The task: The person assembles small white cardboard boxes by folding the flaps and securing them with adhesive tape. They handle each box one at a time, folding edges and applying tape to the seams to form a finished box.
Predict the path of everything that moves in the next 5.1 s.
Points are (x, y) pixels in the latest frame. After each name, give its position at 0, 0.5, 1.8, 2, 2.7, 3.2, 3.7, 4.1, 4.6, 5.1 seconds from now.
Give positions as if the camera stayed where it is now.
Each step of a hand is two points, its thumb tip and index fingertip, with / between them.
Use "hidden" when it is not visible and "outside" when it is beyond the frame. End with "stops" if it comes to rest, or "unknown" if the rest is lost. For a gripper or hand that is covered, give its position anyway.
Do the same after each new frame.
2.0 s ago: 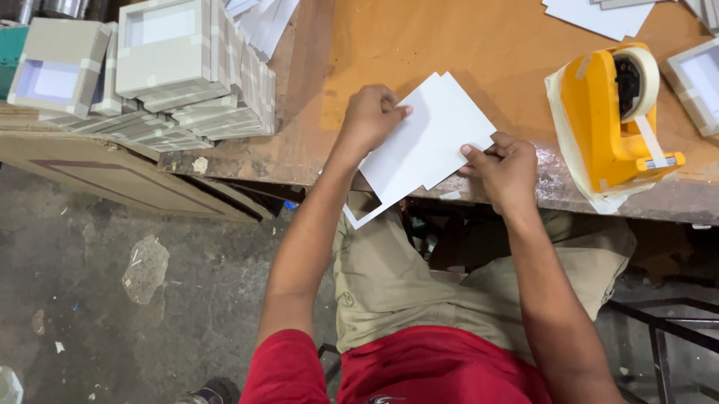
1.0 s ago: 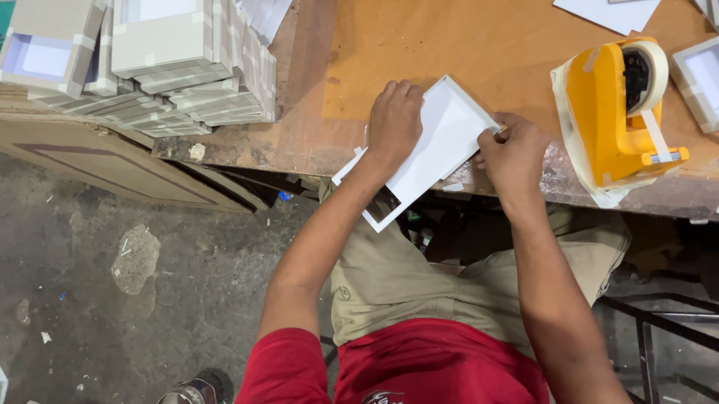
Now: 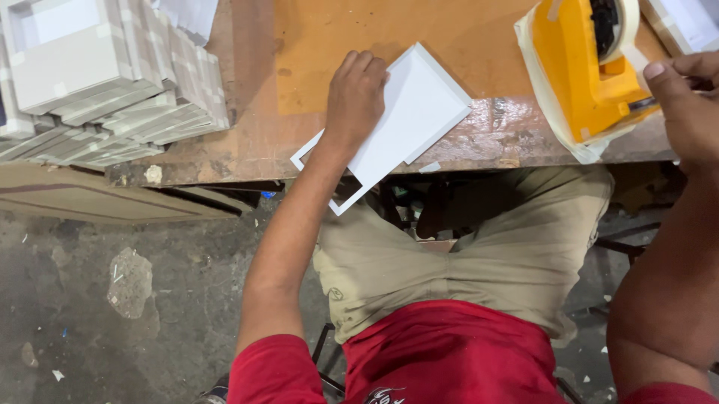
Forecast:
white cardboard box blank with window: (389, 126) (390, 126) (387, 127) (385, 127) (378, 182) (371, 128) (351, 117) stops
short piece of masking tape: (636, 58) hidden hidden hidden (520, 98) (517, 51) (493, 6) (462, 24) (428, 34) (431, 19)
short piece of masking tape: hidden (641, 109) (679, 140) (685, 145) (508, 162) (510, 126) (492, 83) (470, 83) (450, 89) (446, 83)
left hand: (386, 76)/(381, 76) (385, 74)/(380, 75) (385, 76)/(381, 76) (383, 76)/(380, 79) (423, 167)/(415, 174) (404, 131)/(401, 139) (385, 105)/(383, 89) (399, 107)/(393, 102) (403, 113)/(396, 106) (401, 113)/(395, 108)
right hand: (648, 71)/(658, 74) (656, 123)/(693, 112) (691, 137)/(704, 138) (679, 151)/(692, 150) (519, 161)/(556, 83) (521, 123)/(559, 28) (502, 86)/outside (480, 83)/outside (460, 86)/outside (458, 76)/outside

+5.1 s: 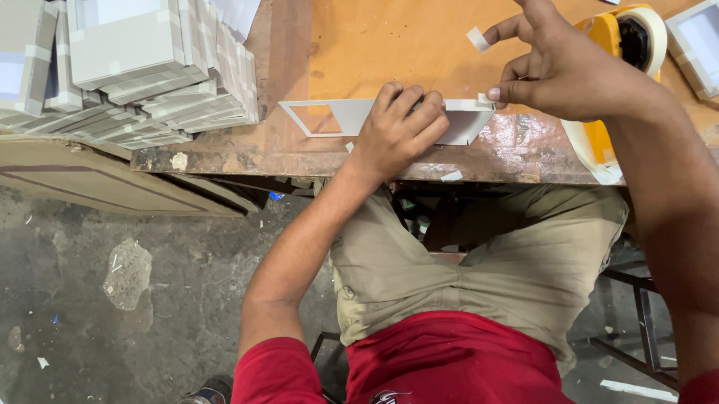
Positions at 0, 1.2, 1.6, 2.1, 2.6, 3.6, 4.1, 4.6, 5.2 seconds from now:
white cardboard box blank with window: (388, 119) (387, 120) (387, 120) (386, 119) (388, 120) (388, 118) (397, 110) (404, 170) (406, 171)
short piece of masking tape: (477, 39) (484, 33) (478, 43) (479, 47) (477, 50) (488, 35) (515, 10) (457, 68) (454, 71)
short piece of masking tape: (485, 99) (484, 99) (475, 102) (475, 103) (475, 104) (472, 96) (454, 22) (429, 84) (432, 91)
left hand: (438, 123)/(433, 118) (437, 124)/(432, 117) (438, 120)/(432, 116) (438, 123)/(433, 118) (439, 122)/(432, 119) (437, 115)/(434, 108) (405, 58)/(399, 57) (407, 108)/(402, 106) (424, 97)/(432, 87)
right hand: (496, 94)/outside (495, 91)/outside (490, 96)/outside (492, 97)/outside (493, 100)/outside (484, 96)/outside (481, 57)/(496, 27) (447, 111)/(449, 100) (446, 110)/(446, 103)

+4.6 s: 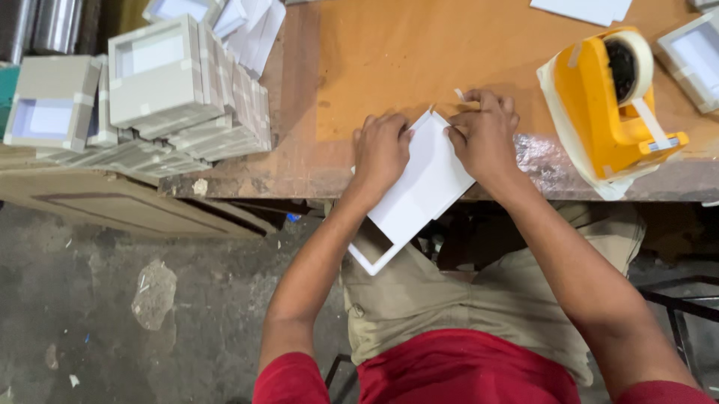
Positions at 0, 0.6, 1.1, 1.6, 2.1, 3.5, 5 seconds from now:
white cardboard box blank with window: (409, 191) (412, 191) (473, 199) (478, 181) (472, 159) (450, 117) (451, 119)
short piece of masking tape: (458, 93) (456, 96) (450, 86) (498, 74) (514, 67) (526, 87) (499, 89)
left hand: (410, 132)/(405, 131) (428, 121)/(435, 112) (422, 129)/(418, 125) (448, 122)/(445, 107) (469, 85)/(470, 80) (481, 89)/(483, 83) (482, 93)/(479, 89)
right hand: (450, 134)/(452, 123) (449, 132)/(449, 126) (447, 120)/(448, 107) (501, 82)/(516, 51) (515, 73)/(533, 51) (529, 93)/(546, 56) (516, 85)/(517, 34)

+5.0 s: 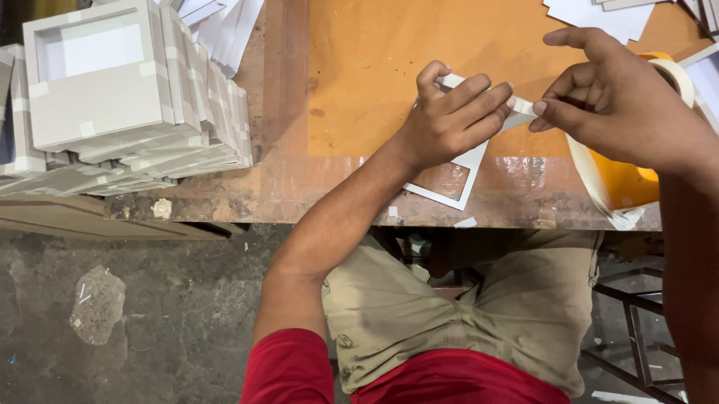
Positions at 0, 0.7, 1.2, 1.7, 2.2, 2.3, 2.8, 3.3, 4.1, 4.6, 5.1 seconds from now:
white cardboard box blank with window: (466, 137) (458, 137) (474, 137) (492, 153) (483, 153) (491, 151) (486, 155) (484, 133) (475, 129) stops
short piece of masking tape: (526, 108) (523, 107) (534, 71) (451, 66) (450, 66) (452, 66) (444, 90) hidden hidden hidden hidden
left hand: (506, 110)/(503, 107) (505, 111)/(495, 118) (492, 86)/(492, 71) (439, 75)/(437, 81) (442, 75)/(447, 67) (442, 75)/(446, 68) (433, 88)/(432, 84) (417, 101)/(403, 95) (433, 97)/(433, 91) (435, 97)/(435, 92) (431, 122)/(416, 113)
right hand: (549, 107)/(553, 43) (544, 111)/(559, 52) (538, 77)/(555, 52) (477, 89)/(478, 76) (472, 90)/(472, 79) (473, 89)/(472, 78) (454, 102)/(450, 92) (505, 107)/(515, 90) (693, 163)/(690, 160) (681, 199)/(695, 198) (601, 226)/(607, 221)

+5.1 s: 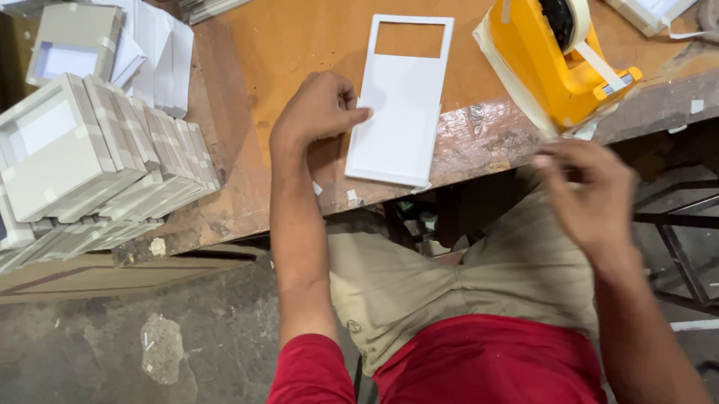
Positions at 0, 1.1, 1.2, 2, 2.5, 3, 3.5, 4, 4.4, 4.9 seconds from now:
white cardboard box blank with window: (400, 103) (398, 95) (396, 95) (368, 92) (355, 99) (355, 103) (360, 103) (379, 93) (374, 79) (381, 76)
short piece of masking tape: hidden (440, 54) (438, 54) (428, 21) (427, 17) (407, 40) (404, 50) (411, 34) hidden hidden
left hand: (360, 108)/(346, 105) (374, 93)/(372, 65) (374, 91)/(371, 65) (357, 60)/(351, 50) (348, 60)/(332, 56) (343, 59)/(331, 58) (346, 60)/(333, 63) (346, 55)/(335, 41) (341, 46)/(329, 38) (355, 73)/(351, 52)
right hand: (543, 154)/(550, 147) (429, 86)/(432, 81) (430, 85)/(432, 81) (422, 70)/(418, 49) (426, 51)/(428, 29) (416, 43)/outside (416, 49)/outside (415, 9)/(414, 6) (417, 46)/(426, 24) (415, 60)/(414, 55)

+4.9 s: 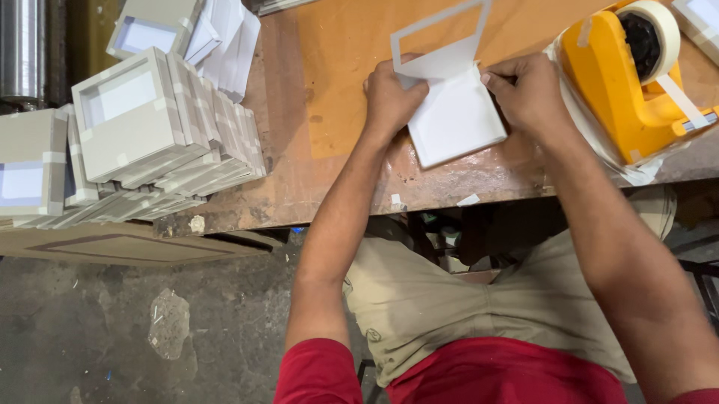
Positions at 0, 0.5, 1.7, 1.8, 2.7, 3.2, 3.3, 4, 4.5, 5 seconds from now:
white cardboard box blank with window: (447, 90) (445, 88) (447, 94) (449, 95) (453, 94) (489, 88) (495, 91) (462, 89) (458, 81) (456, 80)
short piece of masking tape: hidden hidden hidden (671, 103) (565, 98) (491, 95) (488, 99) (510, 129) (470, 135) (471, 124)
left hand: (422, 83)/(421, 62) (424, 87)/(422, 62) (421, 87)/(407, 64) (422, 85)/(406, 61) (425, 86)/(415, 54) (438, 96)/(440, 44) (414, 65)/(427, 34) (431, 59)/(430, 70) (427, 56)/(425, 63) (427, 59)/(426, 61)
right hand: (486, 79)/(484, 74) (483, 75)/(494, 47) (689, 116)/(696, 115) (676, 126)/(675, 127) unknown

